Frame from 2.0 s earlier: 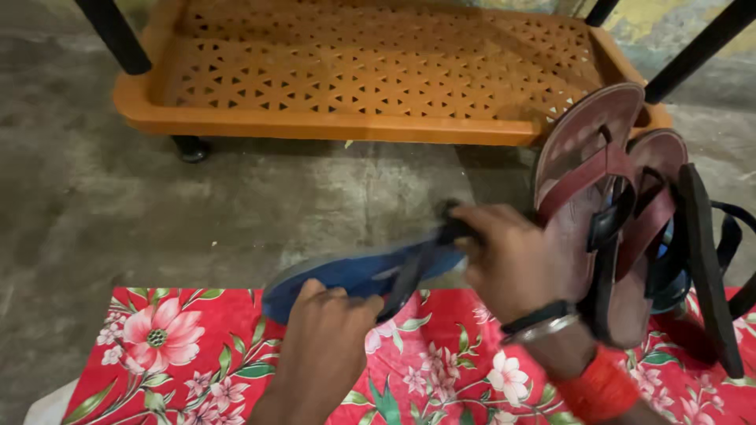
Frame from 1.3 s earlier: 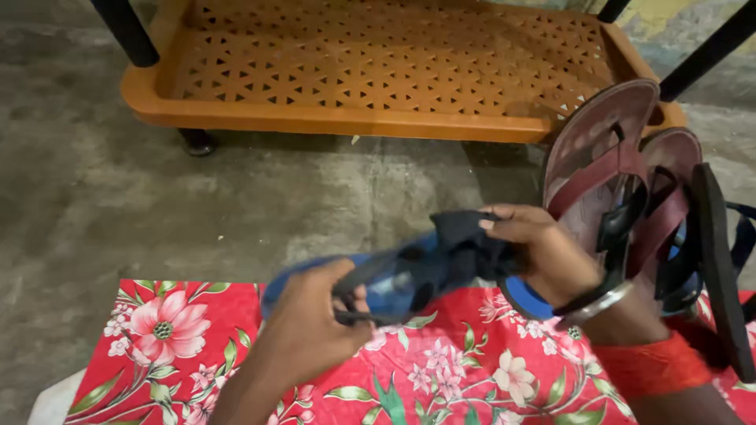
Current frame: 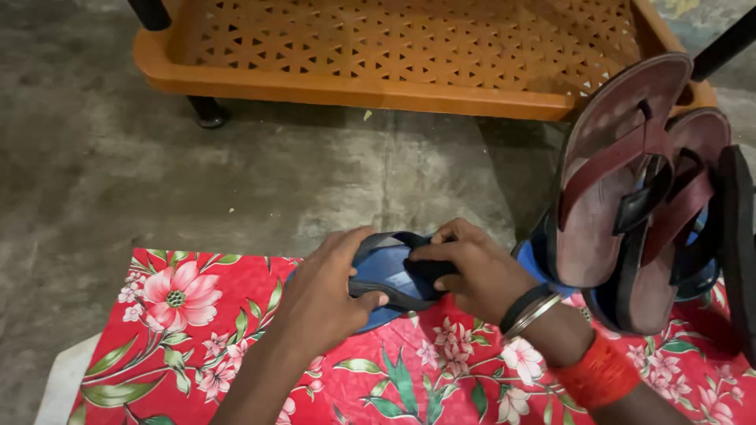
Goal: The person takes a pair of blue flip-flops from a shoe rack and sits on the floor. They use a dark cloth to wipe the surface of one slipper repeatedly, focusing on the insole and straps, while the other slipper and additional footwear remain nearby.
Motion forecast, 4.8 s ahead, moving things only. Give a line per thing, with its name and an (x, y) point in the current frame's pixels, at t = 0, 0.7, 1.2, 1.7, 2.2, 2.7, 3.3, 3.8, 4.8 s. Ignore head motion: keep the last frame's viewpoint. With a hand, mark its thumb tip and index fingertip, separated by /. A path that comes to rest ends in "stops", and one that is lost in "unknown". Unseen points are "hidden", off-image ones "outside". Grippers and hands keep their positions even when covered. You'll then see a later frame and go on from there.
blue flip-flop with black straps: (387, 276) (393, 277) (386, 269) (387, 259) (386, 259) (388, 260) (397, 256) (401, 258) (400, 263)
dark cloth: (430, 269) (472, 250) (434, 248) (412, 264) (415, 256) (419, 259) (477, 229) (481, 229) (483, 227)
left hand: (385, 299)/(372, 226) (384, 296)/(372, 223) (380, 289)/(373, 220) (381, 280)/(365, 212) (374, 279)/(362, 216) (378, 284)/(366, 214) (377, 280)/(364, 212) (379, 282)/(366, 216) (379, 303)/(367, 219)
right hand: (445, 289)/(416, 260) (477, 260)/(466, 235) (435, 266)/(431, 245) (438, 274)/(420, 241) (441, 275)/(416, 249) (450, 270)/(420, 249) (490, 238)/(468, 219) (493, 240)/(471, 221) (500, 243)/(478, 216)

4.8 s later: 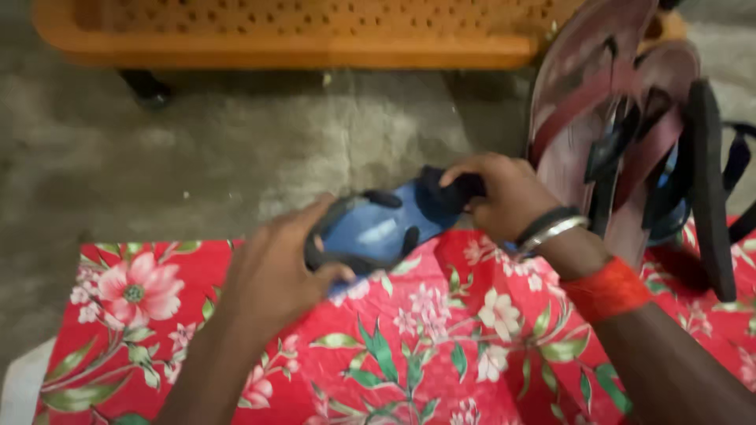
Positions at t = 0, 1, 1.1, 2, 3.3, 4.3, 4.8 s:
blue flip-flop with black straps: (369, 235) (355, 239) (357, 240) (360, 246) (350, 247) stops
dark cloth: (452, 191) (415, 209) (443, 185) (335, 305) (408, 223) (396, 218) (428, 212)
left hand: (349, 277)/(329, 192) (338, 221)/(333, 220) (341, 225)/(334, 219) (353, 237)/(325, 217) (336, 280)/(330, 195) (330, 274)/(324, 195) (333, 273)/(328, 197)
right hand: (471, 207)/(447, 181) (441, 220)/(409, 189) (462, 199)/(433, 169) (348, 322)/(329, 281) (432, 223)/(409, 209) (387, 230)/(401, 201) (418, 224)/(420, 196)

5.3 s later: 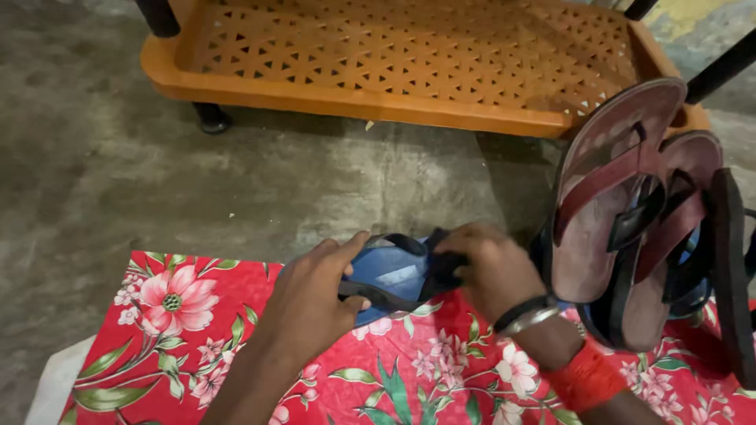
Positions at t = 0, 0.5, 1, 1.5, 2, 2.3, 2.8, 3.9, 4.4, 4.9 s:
dark cloth: (444, 262) (426, 259) (404, 272) (406, 261) (407, 268) (449, 243) (429, 258) (410, 276) (399, 284) (388, 270)
left hand: (363, 306)/(366, 230) (365, 303)/(366, 228) (362, 304)/(366, 226) (363, 299)/(364, 225) (360, 299)/(363, 224) (359, 300)/(360, 225) (359, 300)/(362, 227) (360, 292)/(359, 219) (359, 295)/(359, 227) (360, 293)/(369, 255)
right hand: (469, 274)/(441, 251) (455, 291)/(433, 277) (416, 295)/(411, 255) (422, 283)/(413, 256) (430, 281)/(414, 261) (463, 258)/(447, 238) (443, 270)/(430, 248) (433, 295)/(406, 271) (420, 297)/(398, 282) (433, 289)/(403, 255)

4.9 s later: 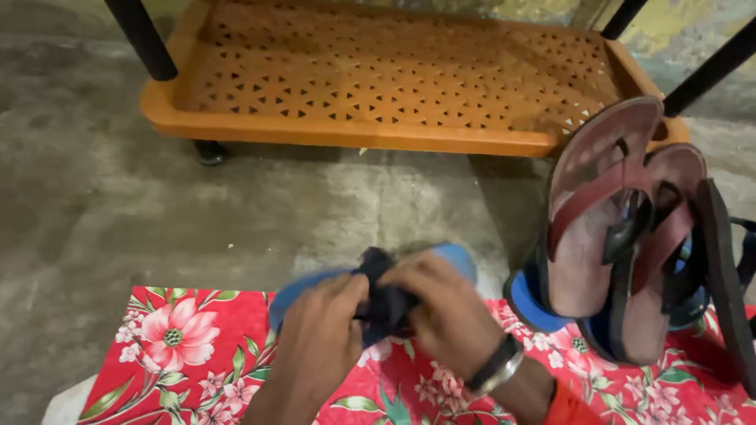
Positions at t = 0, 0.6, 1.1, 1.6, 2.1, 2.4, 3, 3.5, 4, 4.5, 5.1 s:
blue flip-flop with black straps: (371, 296) (370, 297) (370, 304) (376, 298) (379, 293) (381, 288) (376, 291) (377, 289) (376, 287) (374, 287) (376, 274)
dark cloth: (383, 295) (391, 293) (417, 285) (440, 277) (417, 284) (462, 262) (452, 272) (450, 269) (447, 265) (457, 263) (390, 279)
left hand: (356, 319)/(363, 281) (370, 324)/(378, 305) (367, 316)/(358, 292) (363, 320)/(363, 278) (364, 320)/(359, 255) (361, 321)/(352, 245) (356, 317)/(350, 247) (358, 316)/(350, 248) (356, 315)/(349, 247) (371, 292)/(357, 249) (361, 268)/(346, 247)
right hand: (427, 311)/(396, 279) (434, 316)/(399, 279) (443, 305)/(424, 280) (463, 284)/(444, 258) (421, 299)/(414, 284) (466, 272)/(458, 240) (475, 273)/(449, 244) (474, 267)/(442, 247) (467, 267)/(440, 247) (478, 264)/(450, 238) (421, 301)/(394, 273)

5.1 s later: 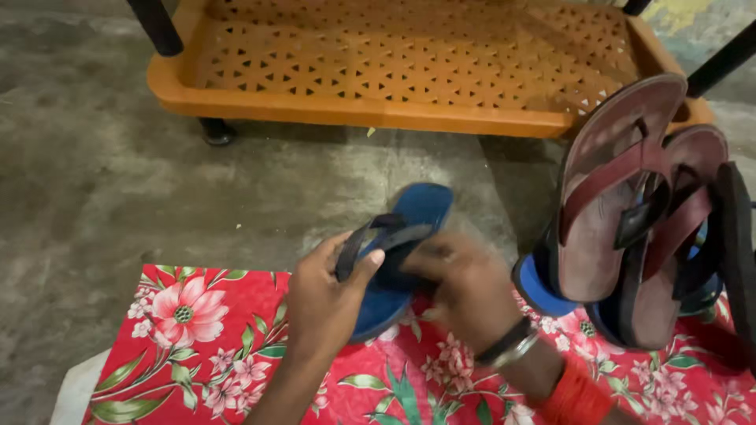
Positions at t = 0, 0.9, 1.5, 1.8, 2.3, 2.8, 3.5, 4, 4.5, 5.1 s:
blue flip-flop with black straps: (390, 262) (386, 276) (390, 283) (387, 280) (385, 281) (392, 281) (392, 280) (390, 280) (386, 267) (389, 263)
dark cloth: (404, 267) (454, 243) (463, 257) (416, 272) (420, 264) (414, 289) (463, 262) (460, 260) (468, 212) (458, 223)
left hand: (375, 256)/(360, 235) (377, 304)/(370, 242) (371, 307)/(368, 236) (373, 306)/(362, 240) (373, 308)/(362, 235) (373, 309)/(365, 240) (375, 307)/(366, 238) (372, 304)/(364, 239) (368, 294)/(377, 283) (372, 299)/(382, 282)
right hand: (434, 289)/(408, 261) (481, 264)/(455, 229) (475, 268)/(462, 239) (444, 299)/(423, 268) (440, 287)/(430, 265) (448, 296)/(417, 277) (478, 267)/(454, 255) (482, 270)/(459, 255) (493, 231)/(470, 198) (463, 235)/(456, 210)

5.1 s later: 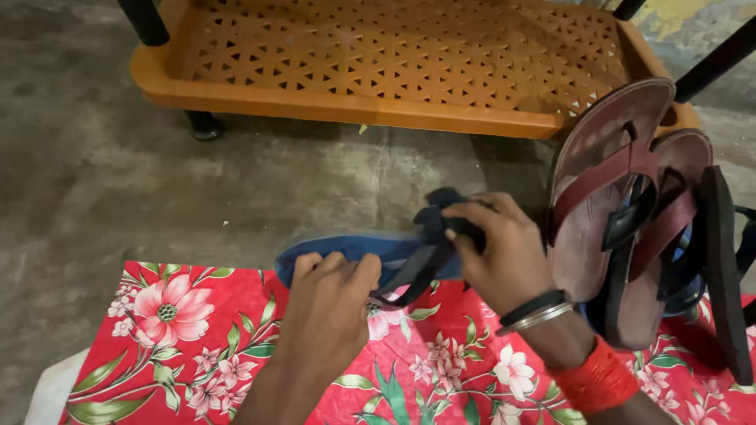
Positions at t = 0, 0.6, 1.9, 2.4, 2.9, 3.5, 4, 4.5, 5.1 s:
blue flip-flop with black straps: (378, 261) (376, 260) (377, 259) (379, 255) (379, 259) (378, 264) (379, 269) (397, 284) (408, 277)
dark cloth: (449, 221) (452, 223) (420, 251) (395, 266) (392, 266) (398, 261) (425, 282) (418, 299) (459, 227)
left hand: (361, 298)/(371, 281) (362, 294)/(371, 269) (357, 281)/(344, 220) (358, 286)/(349, 225) (360, 290)/(350, 226) (359, 296)/(350, 229) (362, 298)/(352, 231) (386, 297)/(366, 273) (383, 321)/(377, 283)
right hand: (454, 233)/(447, 208) (470, 238)/(452, 215) (450, 267)/(429, 234) (426, 293)/(402, 265) (439, 281)/(402, 272) (437, 292)/(408, 279) (450, 302)/(428, 288) (434, 325)/(427, 296) (460, 237)/(469, 208)

